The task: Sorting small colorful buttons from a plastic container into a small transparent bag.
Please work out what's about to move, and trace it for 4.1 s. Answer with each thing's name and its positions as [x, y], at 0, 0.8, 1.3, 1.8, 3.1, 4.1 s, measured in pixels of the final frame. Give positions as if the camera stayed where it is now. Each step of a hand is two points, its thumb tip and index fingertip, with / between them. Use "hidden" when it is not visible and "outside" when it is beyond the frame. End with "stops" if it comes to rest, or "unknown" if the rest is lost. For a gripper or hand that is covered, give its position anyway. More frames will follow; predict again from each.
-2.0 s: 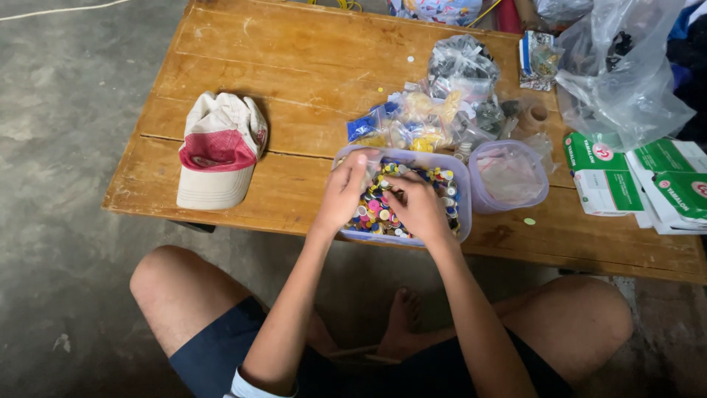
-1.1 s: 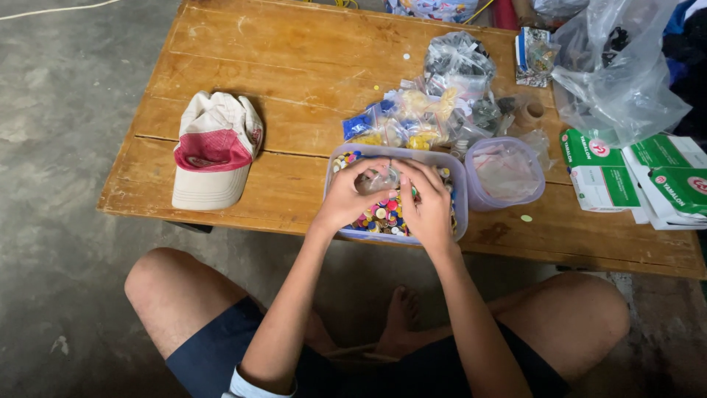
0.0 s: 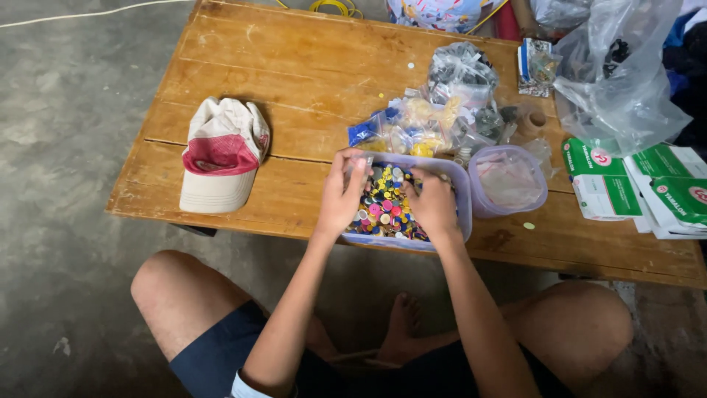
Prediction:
small clear bag of cream buttons: [360, 168] [379, 188] [380, 194] [360, 167] [365, 173] [366, 175]
left hand: [360, 162]/[364, 153] [401, 206]/[394, 176] [402, 209]/[401, 179] [366, 162]/[366, 153] [376, 169]/[374, 159] [379, 170]/[374, 159]
right hand: [404, 183]/[409, 174] [406, 192]/[402, 189] [401, 194]/[392, 185] [412, 202]/[425, 206] [419, 198]/[419, 185] [418, 204]/[413, 194]

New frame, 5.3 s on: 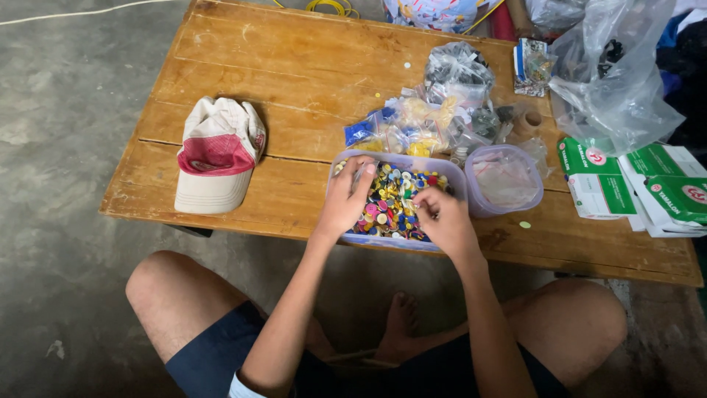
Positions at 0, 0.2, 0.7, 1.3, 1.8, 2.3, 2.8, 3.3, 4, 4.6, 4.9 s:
small clear bag of cream buttons: [362, 174] [362, 174] [363, 173] [369, 176] [377, 196] [383, 198] [384, 198] [363, 173] [367, 175] [374, 182] [378, 188]
left hand: [370, 167]/[373, 162] [370, 169]/[372, 163] [370, 167]/[373, 163] [375, 171]/[383, 168] [396, 203]/[396, 189] [401, 216]/[397, 182] [404, 207]/[402, 189] [380, 173]/[368, 156] [379, 175]/[369, 155] [395, 194]/[380, 159] [399, 202]/[387, 167]
right hand: [416, 207]/[409, 203] [414, 209]/[410, 206] [413, 211]/[410, 204] [417, 203]/[412, 196] [414, 193]/[409, 186] [412, 198]/[403, 189] [405, 201]/[404, 193] [403, 209]/[406, 198] [404, 204]/[402, 186] [408, 201]/[402, 194] [408, 194]/[406, 186]

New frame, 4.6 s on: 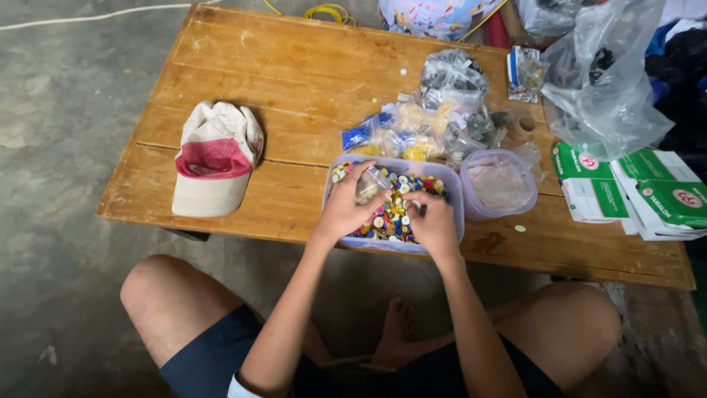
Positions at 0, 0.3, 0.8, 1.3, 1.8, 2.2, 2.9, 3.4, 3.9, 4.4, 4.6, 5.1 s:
small clear bag of cream buttons: [371, 186] [375, 191] [382, 201] [383, 207] [380, 200] [360, 174] [359, 181] [371, 184] [373, 193] [380, 204] stops
left hand: [392, 197]/[377, 162] [395, 205]/[384, 171] [396, 221]/[395, 191] [395, 227]/[399, 199] [396, 215]/[397, 188] [363, 162]/[367, 156] [375, 174]/[373, 170] [380, 193]/[376, 180] [388, 204]/[381, 192] [399, 218]/[386, 211] [396, 212]/[384, 211] [401, 219]/[382, 217]

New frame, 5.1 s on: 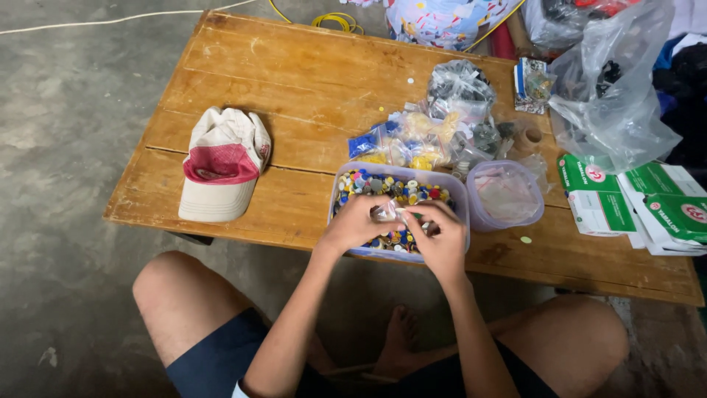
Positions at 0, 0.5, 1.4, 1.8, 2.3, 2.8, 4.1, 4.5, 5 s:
small clear bag of cream buttons: [386, 212] [387, 214] [379, 201] [388, 215] [398, 183] [464, 152] [463, 166] stops
small clear zip bag: hidden hidden hidden hidden hidden hidden [415, 211] [399, 222] [390, 222]
left hand: [408, 228]/[388, 225] [404, 227]/[396, 223] [398, 200]/[389, 206] [398, 199]/[403, 204] [380, 187]/[385, 168] [387, 189]/[389, 191] [406, 213]/[405, 176] [396, 206]/[388, 222] [397, 207]/[397, 208]
right hand: [406, 213]/[406, 208] [404, 215]/[400, 208] [397, 211]/[403, 196] [405, 213]/[408, 210] [419, 181]/[415, 179] [460, 150]/[462, 145] [428, 204]/[423, 201] [397, 212]/[408, 196] [404, 206]/[408, 197]

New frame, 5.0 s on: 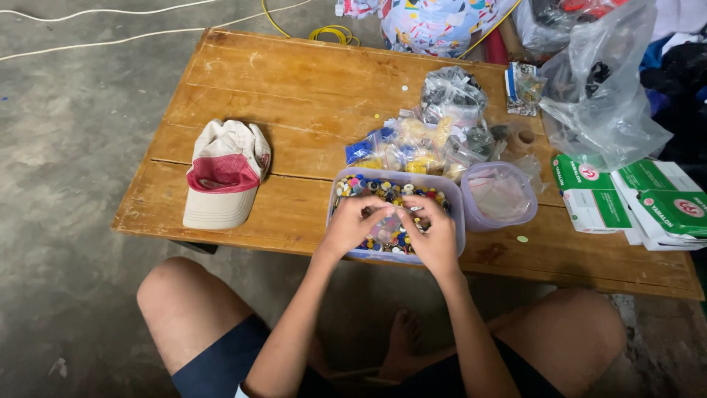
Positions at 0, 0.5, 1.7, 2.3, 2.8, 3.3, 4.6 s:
small clear zip bag: [387, 224] [385, 235] [382, 226] [388, 221] [394, 218] [393, 214] [379, 202]
left hand: [393, 209]/[393, 211] [397, 212]/[401, 209] [391, 205]/[396, 203] [402, 212]/[406, 210] [398, 208]/[402, 207] [399, 207]/[404, 205] [393, 205]/[391, 184]
right hand: [399, 209]/[403, 199] [405, 210]/[403, 208] [399, 216]/[404, 200] [399, 222]/[399, 215] [396, 225]/[397, 215] [393, 221]/[392, 208] [398, 215]/[398, 217]

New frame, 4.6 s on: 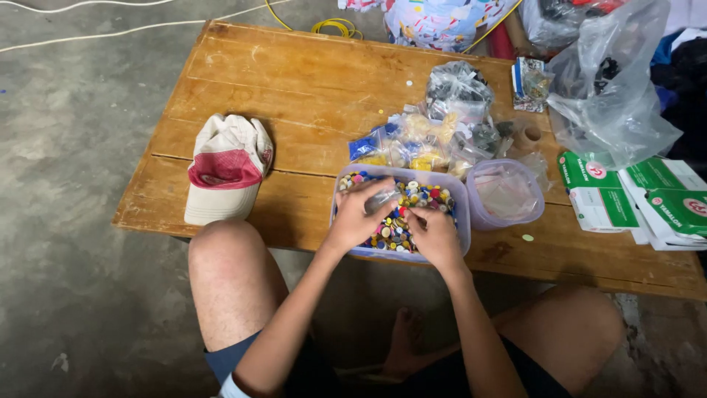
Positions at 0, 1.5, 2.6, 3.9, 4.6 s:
small clear zip bag: [382, 200] [358, 161] [371, 160] [376, 167] [373, 178]
left hand: [396, 203]/[395, 182] [349, 150]/[369, 157] [364, 147]/[378, 162] [372, 154]/[380, 176] [380, 176]/[377, 175]
right hand: [402, 213]/[401, 214] [385, 214]/[386, 212] [382, 203]/[382, 194] [402, 197]/[395, 186] [406, 215]/[407, 206]

